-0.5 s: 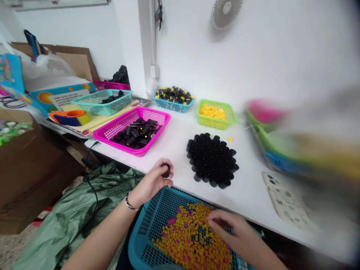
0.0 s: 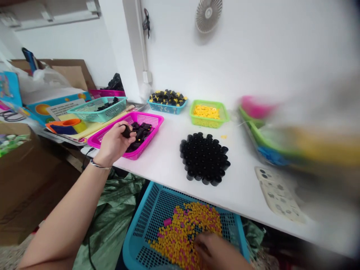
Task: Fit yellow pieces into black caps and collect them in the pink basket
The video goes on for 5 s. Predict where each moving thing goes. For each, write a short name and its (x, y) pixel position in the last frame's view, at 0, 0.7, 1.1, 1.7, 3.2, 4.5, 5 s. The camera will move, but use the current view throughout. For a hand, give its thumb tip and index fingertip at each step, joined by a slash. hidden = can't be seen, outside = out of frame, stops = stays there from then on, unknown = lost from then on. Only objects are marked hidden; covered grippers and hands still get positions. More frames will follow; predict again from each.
black cap: hidden hidden hidden hidden (165, 172) (165, 172) (164, 159)
left hand: (128, 128)/(128, 126) (185, 138)/(187, 136) (184, 134)/(187, 142) (173, 157)/(179, 160) (168, 179)/(160, 159) (168, 177)/(169, 170) (166, 164)/(166, 159)
right hand: (200, 248)/(199, 255) (204, 253)/(196, 249) (203, 251)/(196, 247) (201, 246)/(196, 249) (168, 170)/(165, 169) (173, 182)/(170, 185) unknown

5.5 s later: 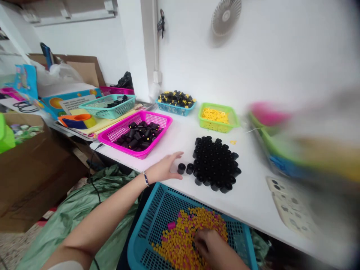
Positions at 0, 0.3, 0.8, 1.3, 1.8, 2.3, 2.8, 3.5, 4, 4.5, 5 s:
black cap: (181, 169) (179, 175) (176, 177) (176, 177) (176, 177) (178, 178) (178, 178) hidden hidden hidden hidden
black cap: (190, 169) (190, 169) (190, 169) (190, 169) (190, 169) (190, 169) (190, 169) (189, 169) (179, 175) (179, 177) (179, 178)
left hand: (182, 178)/(184, 153) (178, 182)/(180, 158) (176, 186)/(180, 164) (177, 185)/(180, 165) (176, 185)/(180, 167) (178, 185)/(179, 178) (181, 186)/(180, 180) (193, 180)/(194, 159) (180, 183)/(183, 163) (179, 186)/(183, 165) (178, 187)/(182, 164)
right hand: (200, 245)/(196, 251) (190, 195)/(185, 197) (183, 176)/(178, 178) (182, 180)/(175, 177) (181, 187)/(174, 176) (203, 220)/(195, 208) (203, 236)/(192, 235) (211, 257)/(199, 254) (197, 244)/(194, 250) (184, 175)/(184, 183) (178, 175)/(181, 179)

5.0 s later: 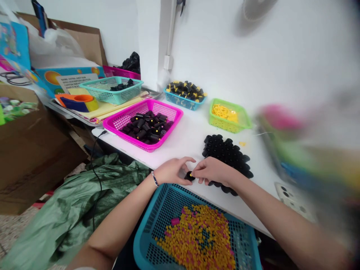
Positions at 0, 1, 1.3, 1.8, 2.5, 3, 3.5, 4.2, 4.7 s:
black cap: hidden hidden hidden hidden hidden (208, 174) (193, 169) (188, 172) (188, 172)
black cap: hidden hidden hidden hidden hidden (207, 164) (198, 168) hidden hidden
left hand: (191, 186)/(196, 163) (193, 186)/(196, 174) (195, 184)/(193, 179) (198, 186)/(196, 181) (213, 177)/(214, 162) (212, 180)/(212, 155) (199, 175)/(200, 156) (192, 180)/(193, 158) (191, 181)/(191, 155)
right hand: (193, 174)/(195, 179) (208, 171)/(205, 169) (223, 217)/(218, 221) (211, 255)/(205, 239) (210, 241)/(204, 242) (206, 240)/(200, 239) (212, 223)/(207, 226) (193, 169)/(191, 172) (192, 169)/(193, 174)

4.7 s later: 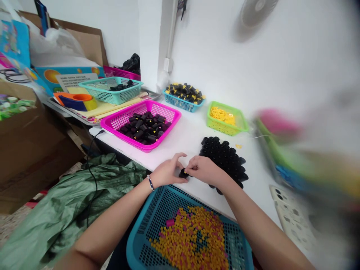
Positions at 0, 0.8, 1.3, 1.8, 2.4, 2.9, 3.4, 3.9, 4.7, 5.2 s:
black cap: (183, 173) (184, 172) (186, 169) (176, 166) hidden hidden hidden hidden hidden hidden
black cap: hidden (193, 171) (193, 171) (193, 171) (193, 171) (194, 170) (190, 175) (190, 175) (190, 177) (180, 165)
left hand: (187, 182)/(187, 156) (187, 180)/(187, 163) (189, 175)/(189, 162) (177, 159)/(172, 151) unknown
right hand: (188, 170)/(189, 175) (190, 164)/(189, 162) (222, 226)/(219, 233) (210, 257)/(205, 260) (205, 251)/(201, 254) (209, 216)/(201, 218) (197, 176)/(193, 179) (193, 175)/(193, 179) (192, 176)/(191, 176) (216, 217)/(209, 217)

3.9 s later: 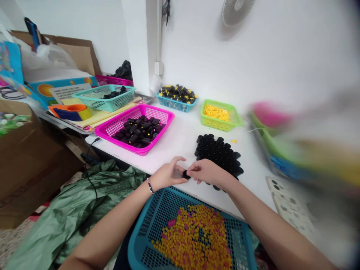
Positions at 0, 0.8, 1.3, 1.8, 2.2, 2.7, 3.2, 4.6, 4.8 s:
black cap: (186, 174) (186, 176) (174, 165) (159, 133) hidden hidden hidden hidden hidden
left hand: (187, 183)/(186, 162) (187, 184)/(187, 163) (181, 166)/(179, 163) (162, 129)/(153, 123) (158, 108)/(146, 95) (200, 180)/(200, 160) (196, 169)/(196, 157) (188, 176)/(181, 150) (192, 183)/(183, 154)
right hand: (188, 174)/(188, 178) (185, 175)/(186, 175) (210, 212)/(205, 213) (208, 249)/(205, 255) (217, 244)/(209, 245) (225, 126)/(223, 128) (201, 128)/(202, 136) (207, 185)/(206, 188) (209, 195)/(204, 193)

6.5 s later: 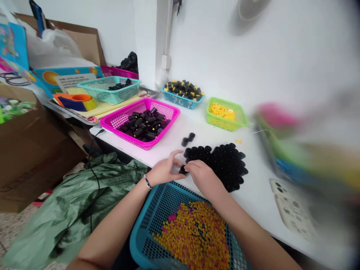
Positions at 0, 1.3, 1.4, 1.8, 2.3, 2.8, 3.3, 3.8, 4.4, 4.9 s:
black cap: (183, 170) (183, 169) (183, 169) (184, 169) (173, 157) (151, 116) hidden hidden hidden hidden
pair of black caps: (188, 140) (188, 140) (188, 140) (188, 140) (188, 140) (188, 140) (188, 140) (182, 146) (171, 156) (178, 168)
small yellow piece: hidden hidden hidden (185, 168) (171, 152) hidden hidden hidden hidden hidden
left hand: (184, 177)/(183, 152) (184, 176)/(183, 153) (184, 176)/(184, 154) (184, 176)/(186, 157) (172, 153)/(176, 151) (150, 109)/(143, 100) (195, 132)/(198, 128) (194, 139)/(196, 134) (178, 159)/(181, 154) (184, 176)/(185, 162)
right hand: (190, 170)/(183, 170) (189, 176)/(182, 168) (189, 176)/(182, 168) (196, 181)/(192, 166) (202, 224)/(193, 222) (204, 240)/(197, 240) (203, 239)/(195, 239) (201, 236)/(196, 237) (204, 234)/(199, 239) (191, 169)/(187, 171)

